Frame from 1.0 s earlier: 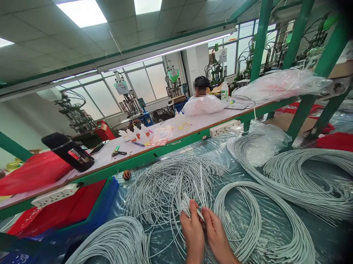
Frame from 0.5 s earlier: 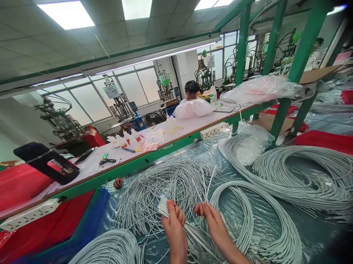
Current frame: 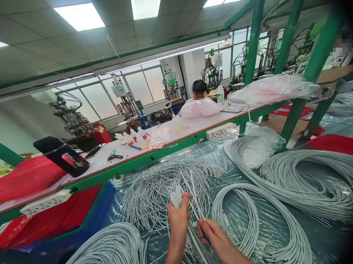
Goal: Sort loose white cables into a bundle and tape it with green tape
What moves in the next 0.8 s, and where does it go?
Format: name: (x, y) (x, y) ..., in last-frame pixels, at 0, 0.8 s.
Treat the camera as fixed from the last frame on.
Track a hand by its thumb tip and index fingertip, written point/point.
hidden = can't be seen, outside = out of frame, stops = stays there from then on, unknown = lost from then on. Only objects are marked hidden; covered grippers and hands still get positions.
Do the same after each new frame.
left hand: (188, 192)/(190, 197) (176, 190)/(178, 200)
right hand: (199, 218)/(203, 237) (194, 227)/(200, 248)

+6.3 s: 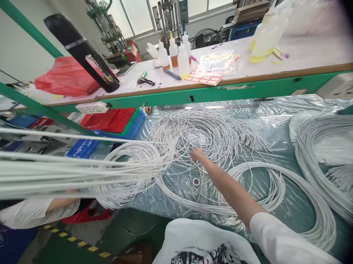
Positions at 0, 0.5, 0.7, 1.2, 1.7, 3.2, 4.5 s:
bundle of white cables: hidden hidden hidden (198, 204) (222, 210) (241, 229) (209, 210)
right hand: (190, 148)/(190, 151) (192, 123)/(192, 125) (186, 136)/(184, 137) (173, 214)/(181, 221) (200, 201)/(216, 214) outside (278, 186)/(281, 194)

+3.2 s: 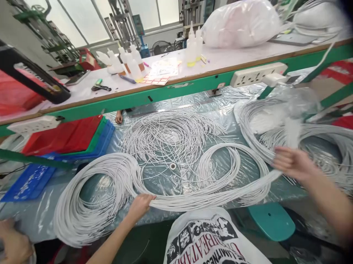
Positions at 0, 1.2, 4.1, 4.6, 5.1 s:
bundle of white cables: (212, 199) (192, 192) (211, 183) (195, 190) (177, 189)
left hand: (151, 200)/(152, 201) (153, 200)/(156, 200) (146, 204)/(146, 205) (153, 196)/(154, 195) (158, 187)/(159, 189)
right hand: (278, 147)/(291, 159) (234, 159)/(237, 163) unknown

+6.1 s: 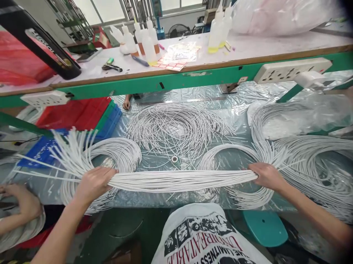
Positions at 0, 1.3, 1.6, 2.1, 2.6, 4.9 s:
roll of green tape: (174, 159) (174, 159) (174, 159) (187, 181) (191, 186) (191, 184)
left hand: (112, 175)/(113, 177) (152, 182)/(156, 172) (174, 164)/(174, 155) (188, 188)/(188, 176) (186, 190)/(190, 186) (168, 175)/(165, 161)
right hand: (250, 171)/(251, 174) (237, 176)/(228, 161) (205, 179)/(205, 170) (188, 177)/(185, 183) (192, 178)/(187, 187) (195, 179)/(188, 184)

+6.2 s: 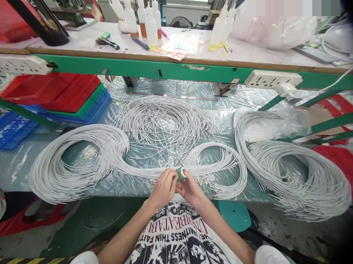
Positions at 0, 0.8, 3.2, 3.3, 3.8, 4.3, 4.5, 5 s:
roll of green tape: (180, 174) (175, 190) (172, 180) (173, 182) (172, 183) (176, 187) (174, 186) (170, 181)
left hand: (175, 178)/(178, 180) (171, 182)/(174, 184) (172, 167)/(170, 168) (172, 165)/(170, 166) (170, 170)/(173, 171) unknown
right hand: (181, 169)/(180, 174) (175, 191)/(172, 186) (174, 185)/(174, 188) (175, 187)/(175, 189) (175, 188)/(175, 191) (180, 189)/(180, 190) (178, 191)/(177, 191) (174, 186)/(174, 190)

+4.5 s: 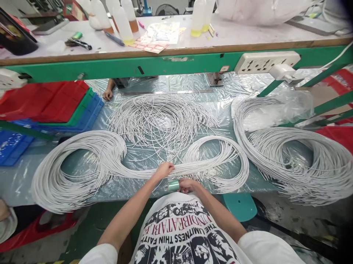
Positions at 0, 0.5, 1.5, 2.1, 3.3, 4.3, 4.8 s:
right hand: (179, 189)/(178, 190) (175, 185)/(175, 189) (176, 173)/(174, 167) (178, 175)/(174, 168) (177, 174)/(173, 168) (176, 176)/(174, 168) (177, 179)/(175, 172)

